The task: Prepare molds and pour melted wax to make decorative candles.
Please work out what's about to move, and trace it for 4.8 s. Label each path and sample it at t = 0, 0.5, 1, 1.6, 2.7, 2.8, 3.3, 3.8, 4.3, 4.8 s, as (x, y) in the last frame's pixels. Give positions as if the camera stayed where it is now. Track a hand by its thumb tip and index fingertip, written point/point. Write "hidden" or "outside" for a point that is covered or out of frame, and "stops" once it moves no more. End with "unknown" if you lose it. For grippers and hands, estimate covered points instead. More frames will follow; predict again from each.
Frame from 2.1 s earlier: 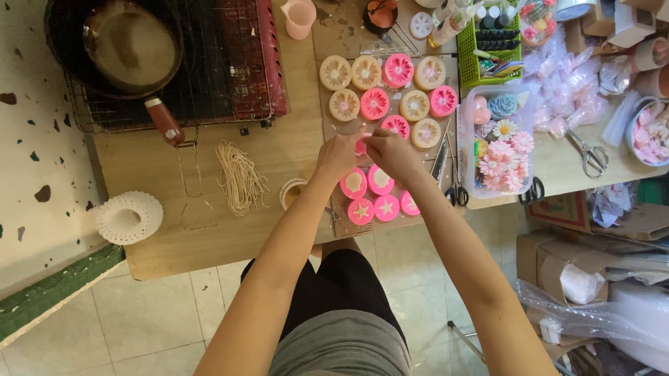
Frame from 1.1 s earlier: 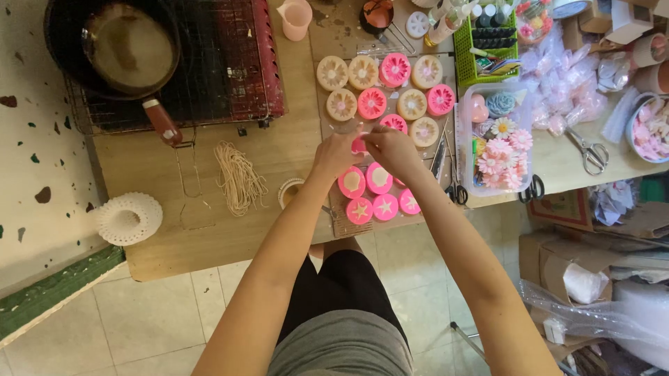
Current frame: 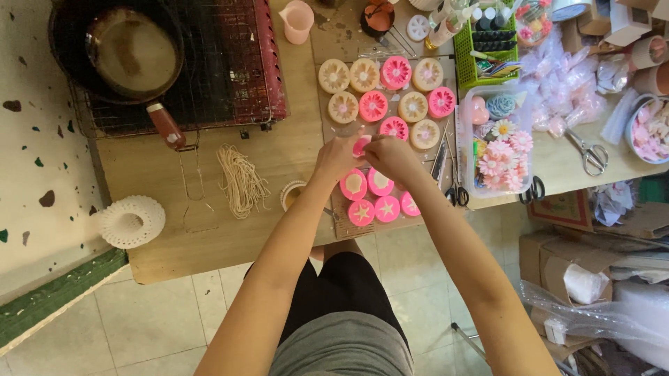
right hand: (367, 149)/(366, 147) (367, 150)/(365, 147) (368, 150)/(367, 150) (367, 148)/(366, 148) (374, 148)/(378, 149) stops

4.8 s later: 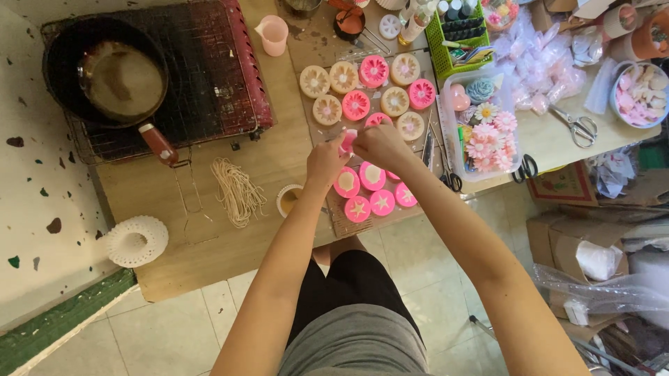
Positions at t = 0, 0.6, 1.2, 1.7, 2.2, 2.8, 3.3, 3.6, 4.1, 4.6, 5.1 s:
metal spoon: (325, 210) (325, 210) (325, 210) (325, 210) (325, 210) (325, 210) (325, 210) (325, 210) (325, 210) (297, 211) (292, 212)
left hand: (348, 155)/(346, 129) (350, 156)/(346, 129) (349, 154)/(347, 129) (349, 155)/(346, 128) (350, 154)/(346, 129) (350, 154)/(347, 127) (349, 155)/(346, 128) (351, 154)/(344, 125) (283, 201)/(281, 170) (302, 215)/(288, 185) (302, 218)/(287, 186)
right hand: (358, 144)/(363, 146) (357, 144)/(362, 145) (355, 145)/(360, 146) (354, 145)/(358, 144) (354, 142)/(358, 143) (357, 141)/(358, 141) (356, 143)/(354, 140) (369, 131)/(367, 125) (346, 212)/(343, 188) (304, 215)/(299, 205) (303, 213)/(299, 207)

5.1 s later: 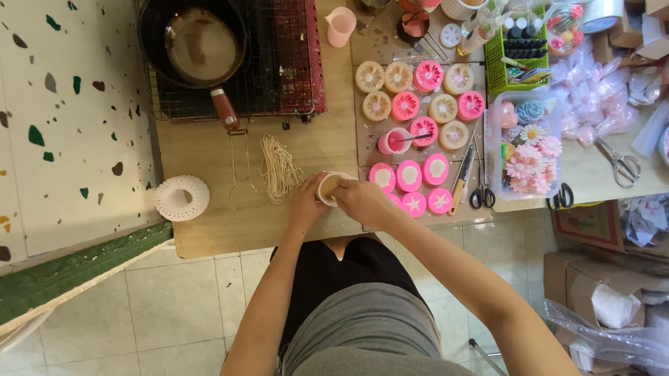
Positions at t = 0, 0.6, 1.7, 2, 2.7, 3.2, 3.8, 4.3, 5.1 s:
translucent pouring jug of yellow wax: (332, 188) (331, 189) (334, 188) (334, 173) (364, 102) (345, 126) (329, 155) (325, 151) (500, 117)
white ribbed cup: (331, 190) (330, 191) (332, 191) (332, 177) (353, 109) (339, 136) (328, 165) (323, 166) (319, 165)
metal spoon: (333, 193) (337, 182) (362, 200) (369, 118) (380, 6) outside stops
left hand: (333, 206)/(325, 172) (332, 205)/(325, 172) (341, 202)/(317, 169) (343, 188)/(320, 159) (366, 126)/(337, 89) (346, 146)/(319, 130) (331, 174)/(309, 167) (328, 172)/(309, 162) (298, 188)/(291, 184)
right hand: (341, 197)/(338, 191) (342, 198)/(340, 191) (388, 239)/(383, 226) (417, 212)/(412, 204) (403, 22)/(400, 25) (332, 153)/(365, 125) (332, 173)/(341, 149) (332, 174)/(336, 162) (523, 138)/(533, 133)

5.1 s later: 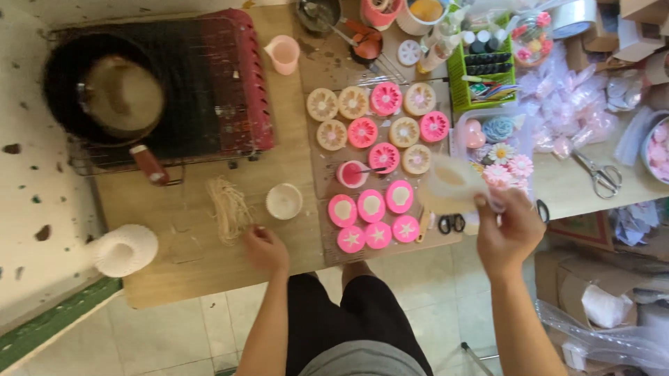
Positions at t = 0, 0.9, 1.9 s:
translucent pouring jug of yellow wax: (452, 180) (454, 123) (466, 155)
pink flower silicone mold: (386, 98) (386, 98) (371, 100)
white tissue: hidden (301, 160) (380, 115)
left hand: (263, 230)/(256, 225) (303, 163)/(302, 138) (374, 123)/(363, 90)
right hand: (480, 198)/(490, 194) (478, 124)/(482, 119) (488, 159)/(492, 160)

